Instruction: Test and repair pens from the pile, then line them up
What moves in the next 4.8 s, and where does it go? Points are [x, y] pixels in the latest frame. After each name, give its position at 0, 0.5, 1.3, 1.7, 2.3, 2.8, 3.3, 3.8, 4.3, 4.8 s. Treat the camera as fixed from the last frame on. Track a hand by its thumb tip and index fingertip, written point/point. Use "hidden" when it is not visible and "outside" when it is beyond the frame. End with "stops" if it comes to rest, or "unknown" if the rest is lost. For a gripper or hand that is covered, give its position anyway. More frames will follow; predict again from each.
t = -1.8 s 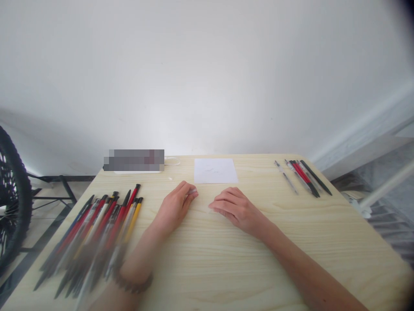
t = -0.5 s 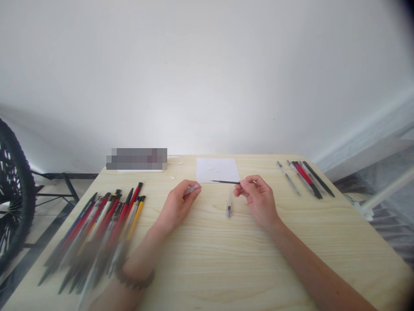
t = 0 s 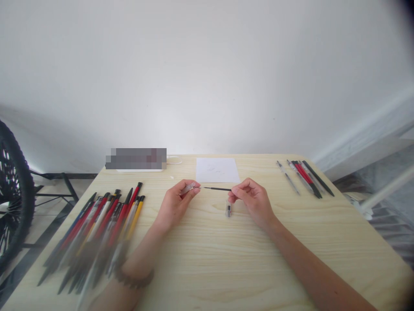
clear pen barrel: [190, 187] [191, 188] [193, 195] [196, 198] [192, 192] [189, 187] [191, 187] [198, 193] [203, 200] [201, 199]
black ink refill: [219, 188] [217, 189] [214, 197] [215, 198] [223, 189] [221, 190] [219, 192] [216, 196] [211, 201] [208, 200]
left hand: [200, 189]/[198, 188] [201, 190]/[200, 189] [206, 200]/[205, 198] [209, 204]/[211, 195] [199, 189]/[207, 179] [199, 190]/[191, 180] [201, 192]/[191, 178] [208, 199]/[201, 185] [215, 208]/[216, 200] [213, 206]/[215, 200]
right hand: [234, 190]/[238, 193] [233, 190]/[237, 193] [224, 201]/[218, 198] [224, 202]/[218, 198] [230, 193]/[224, 190] [230, 194]/[223, 191] [228, 195]/[221, 193] [225, 200]/[219, 194] [220, 204]/[224, 202] [220, 208]/[220, 202]

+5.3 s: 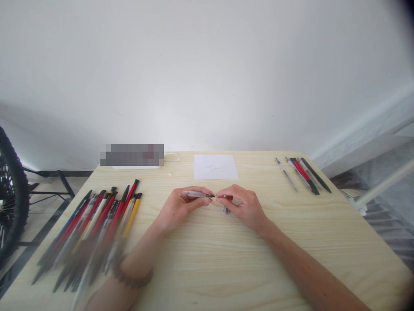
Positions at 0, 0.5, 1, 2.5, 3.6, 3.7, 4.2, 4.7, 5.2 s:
clear pen barrel: [196, 194] [190, 186] [188, 185] [197, 193] [193, 188] [193, 188] [193, 188] [191, 186] [189, 186]
black ink refill: [204, 195] [197, 187] [196, 186] hidden hidden hidden hidden hidden hidden
clear pen top with black clicker: [226, 207] [226, 203] [233, 194] [227, 199] [223, 193] [223, 193] [221, 193] [219, 191] [218, 191]
left hand: [210, 202]/[211, 195] [203, 191]/[202, 185] [201, 188]/[200, 184] [209, 201]/[209, 194] [205, 195]/[204, 188] [206, 195]/[205, 188] [205, 195]/[204, 189] [203, 192]/[202, 187] [202, 191]/[201, 187]
right hand: [221, 200]/[217, 199] [224, 193]/[223, 191] [228, 192]/[222, 189] [221, 202]/[218, 199] [221, 200]/[220, 192] [223, 198]/[219, 193] [224, 196]/[217, 191] [223, 197]/[219, 192] [225, 194]/[222, 194]

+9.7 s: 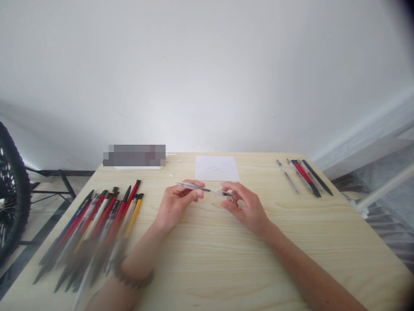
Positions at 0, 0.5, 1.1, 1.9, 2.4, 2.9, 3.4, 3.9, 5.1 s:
clear pen barrel: [193, 187] [193, 187] [196, 181] [197, 184] [215, 185] [245, 203] [246, 209] [259, 185] [237, 180]
clear pen top with black clicker: [222, 194] [221, 194] [219, 190] [217, 193] [241, 180] [268, 181] [272, 183] [269, 179] [258, 181]
small white paper sheet: [217, 168] [217, 168] [217, 168] [217, 168] [217, 168] [217, 168] [219, 174] [219, 184] [214, 180]
left hand: [203, 193]/[203, 195] [205, 193]/[205, 194] [188, 178]/[199, 179] [188, 179]/[192, 175] [206, 191]/[206, 185] [203, 195]/[205, 185] [205, 196]/[204, 183] [204, 197]/[205, 186] [211, 203]/[213, 189]
right hand: [224, 202]/[222, 192] [226, 198]/[222, 199] [226, 198]/[226, 195] [225, 197]/[221, 200] [252, 176]/[239, 176] [272, 172]/[271, 186] [272, 174]/[273, 188] [281, 165]/[257, 171] [234, 178]/[239, 180]

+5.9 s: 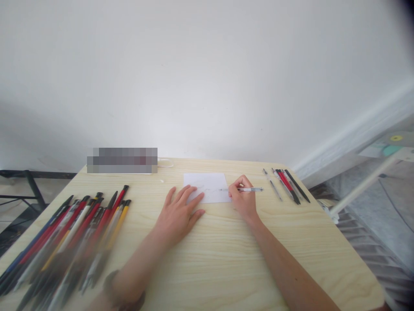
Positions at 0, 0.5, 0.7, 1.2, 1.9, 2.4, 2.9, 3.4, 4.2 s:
clear pen barrel: [232, 189] [229, 184] [229, 182] [228, 180] [228, 182] [229, 181] [224, 183] [230, 183] [219, 189]
clear pen top with black clicker: [253, 189] [253, 190] [251, 187] [248, 187] [250, 187] [251, 190] [243, 196] [237, 201] [208, 190]
small white paper sheet: [206, 187] [205, 187] [205, 186] [204, 184] [203, 184] [203, 184] [203, 184] [203, 181] [205, 177]
right hand: [231, 187]/[236, 191] [246, 179]/[233, 183] [261, 176]/[234, 179] [259, 175]/[233, 179] [269, 174]/[248, 186] [267, 175]/[248, 192] [243, 186]/[233, 187] [248, 186]/[230, 176] [226, 191]/[220, 184]

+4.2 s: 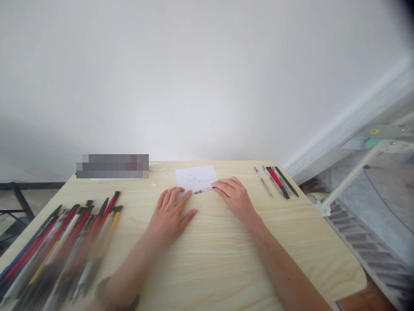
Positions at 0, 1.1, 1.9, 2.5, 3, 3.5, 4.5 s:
clear pen barrel: [208, 189] [265, 176] [267, 177] [268, 182] stops
left hand: [194, 210]/[192, 193] [195, 209]/[193, 192] [194, 209]/[193, 192] [193, 209]/[189, 189] [141, 184]/[138, 167] [118, 186]/[120, 168] [117, 218]/[102, 229]
right hand: [217, 191]/[210, 184] [265, 176]/[263, 176] [264, 179]/[264, 179] [239, 185]/[237, 187] [223, 184]/[226, 181] stops

